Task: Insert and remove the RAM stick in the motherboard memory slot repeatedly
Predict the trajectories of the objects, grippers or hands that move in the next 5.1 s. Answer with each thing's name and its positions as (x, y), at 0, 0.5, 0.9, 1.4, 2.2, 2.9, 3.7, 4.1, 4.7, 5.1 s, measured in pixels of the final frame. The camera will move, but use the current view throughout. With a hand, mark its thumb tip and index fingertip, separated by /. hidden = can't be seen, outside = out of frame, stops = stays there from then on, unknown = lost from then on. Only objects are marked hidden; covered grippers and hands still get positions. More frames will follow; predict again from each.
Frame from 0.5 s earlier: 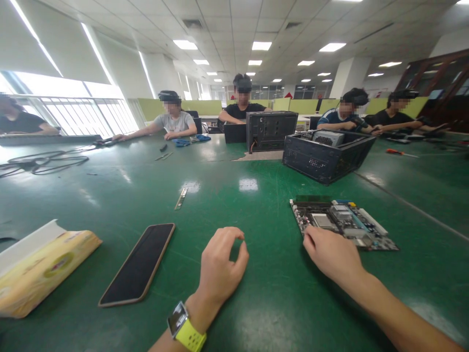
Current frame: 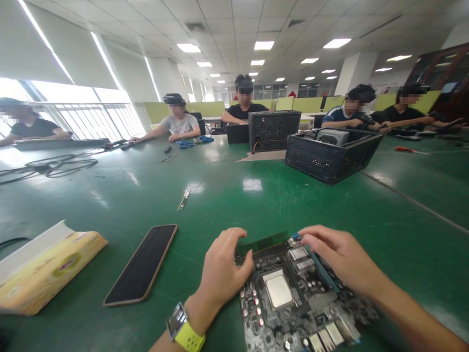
left hand: (247, 253)/(249, 239) (248, 260)/(248, 238) (246, 256)/(249, 242) (245, 253)/(250, 243) (246, 252)/(248, 243) (247, 252)/(248, 246) (247, 252)/(248, 249) (248, 252)/(249, 250) (250, 251)/(249, 248) (246, 251)/(250, 254)
right hand: (306, 246)/(294, 242) (302, 242)/(299, 235) (297, 248)/(289, 234) (298, 247)/(291, 245) (298, 251)/(291, 245) (306, 255)/(291, 248) (305, 254)/(292, 251) (303, 253)/(293, 254) (304, 247)/(293, 248) (301, 246)/(292, 246)

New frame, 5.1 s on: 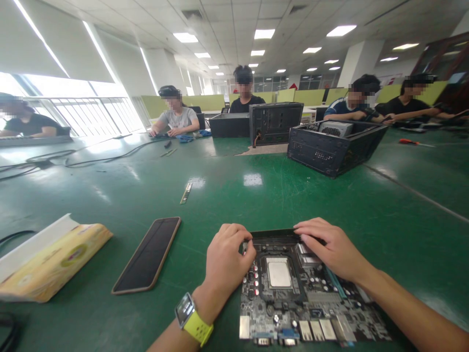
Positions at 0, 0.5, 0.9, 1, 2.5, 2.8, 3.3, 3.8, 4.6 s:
left hand: (249, 242)/(253, 244) (243, 244)/(250, 244) (239, 232)/(244, 223) (240, 232)/(245, 222) (250, 242)/(254, 240) (249, 244)/(255, 234) (251, 245)/(256, 238) (252, 243)/(256, 237) (248, 241)/(252, 238)
right hand: (304, 236)/(295, 237) (305, 236)/(298, 236) (249, 318)/(248, 300) (246, 312)/(244, 301) (306, 229)/(300, 228) (303, 231)/(296, 231) (303, 231)/(296, 231) (304, 231)/(297, 232) (308, 233)/(308, 247)

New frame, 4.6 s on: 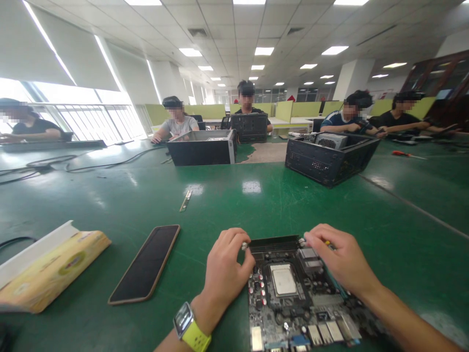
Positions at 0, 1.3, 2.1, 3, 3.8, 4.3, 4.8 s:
black motherboard: (308, 292) (310, 277) (307, 287) (308, 288) (308, 288) (308, 287) (351, 216)
green RAM stick: (274, 241) (283, 230) (277, 238) stops
left hand: (246, 250)/(251, 247) (247, 250)/(251, 245) (258, 260)/(259, 244) (257, 256)/(258, 242) (255, 256)/(257, 246) (248, 246)/(249, 244) (250, 247)/(251, 243)
right hand: (305, 243)/(305, 257) (297, 262)/(287, 249) (303, 238)/(298, 239) (304, 238)/(296, 238) (306, 234)/(300, 233) (229, 335)/(253, 322) (323, 228)/(321, 235)

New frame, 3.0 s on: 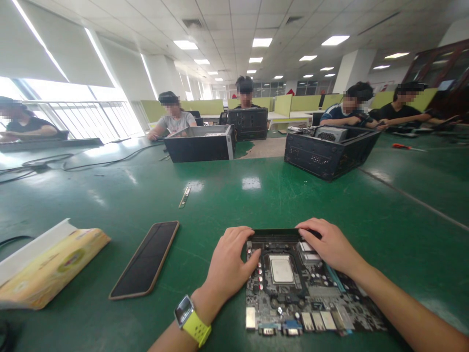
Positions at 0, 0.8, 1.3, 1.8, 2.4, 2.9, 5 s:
black motherboard: (306, 280) (306, 280) (306, 279) (349, 209) (302, 274) (303, 289) (305, 283)
left hand: (256, 250)/(257, 236) (254, 250)/(256, 240) (247, 240)/(248, 239) (249, 242)/(249, 237) (252, 250)/(252, 239) (255, 254)/(257, 241) (243, 241)/(246, 234)
right hand: (303, 231)/(295, 231) (304, 227)/(299, 226) (228, 326)/(253, 313) (322, 221)/(320, 229) (304, 226)/(299, 214) (300, 235)/(297, 235) (241, 319)/(256, 327)

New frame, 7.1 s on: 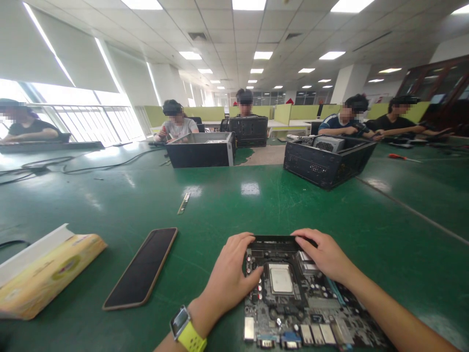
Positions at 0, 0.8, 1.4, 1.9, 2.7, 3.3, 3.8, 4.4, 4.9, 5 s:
black motherboard: (305, 289) (305, 289) (305, 289) (305, 289) (304, 288) (339, 227) (301, 286) (300, 294) stops
left hand: (256, 268)/(258, 242) (256, 266)/(258, 244) (257, 266)/(257, 246) (257, 266)/(257, 245) (240, 245)/(237, 256) (241, 249)/(235, 264) (251, 258)/(247, 253) (253, 261)/(252, 248) (251, 255)/(251, 247) (251, 255)/(250, 248)
right hand: (299, 238)/(291, 239) (299, 240)/(290, 240) (299, 240)/(291, 240) (298, 240)/(294, 240) (245, 340)/(250, 310) (305, 238)/(302, 243) (276, 292)/(265, 283) (297, 241)/(292, 241) stops

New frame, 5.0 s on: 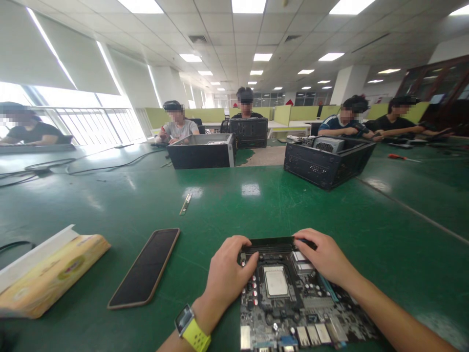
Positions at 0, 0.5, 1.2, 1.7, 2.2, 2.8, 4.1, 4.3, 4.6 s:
black motherboard: (300, 293) (301, 293) (301, 293) (301, 293) (300, 288) (346, 212) (313, 304) stops
left hand: (253, 254)/(252, 248) (251, 254)/(250, 249) (251, 255)/(251, 254) (252, 253)/(251, 254) (244, 244)/(246, 249) (247, 247)/(249, 251) (248, 253)/(252, 247) stops
right hand: (298, 241)/(292, 242) (298, 241)/(291, 242) (297, 242)/(291, 242) (298, 242)/(294, 238) (233, 332)/(246, 330) (330, 231)/(326, 228) (298, 248)/(290, 248) stops

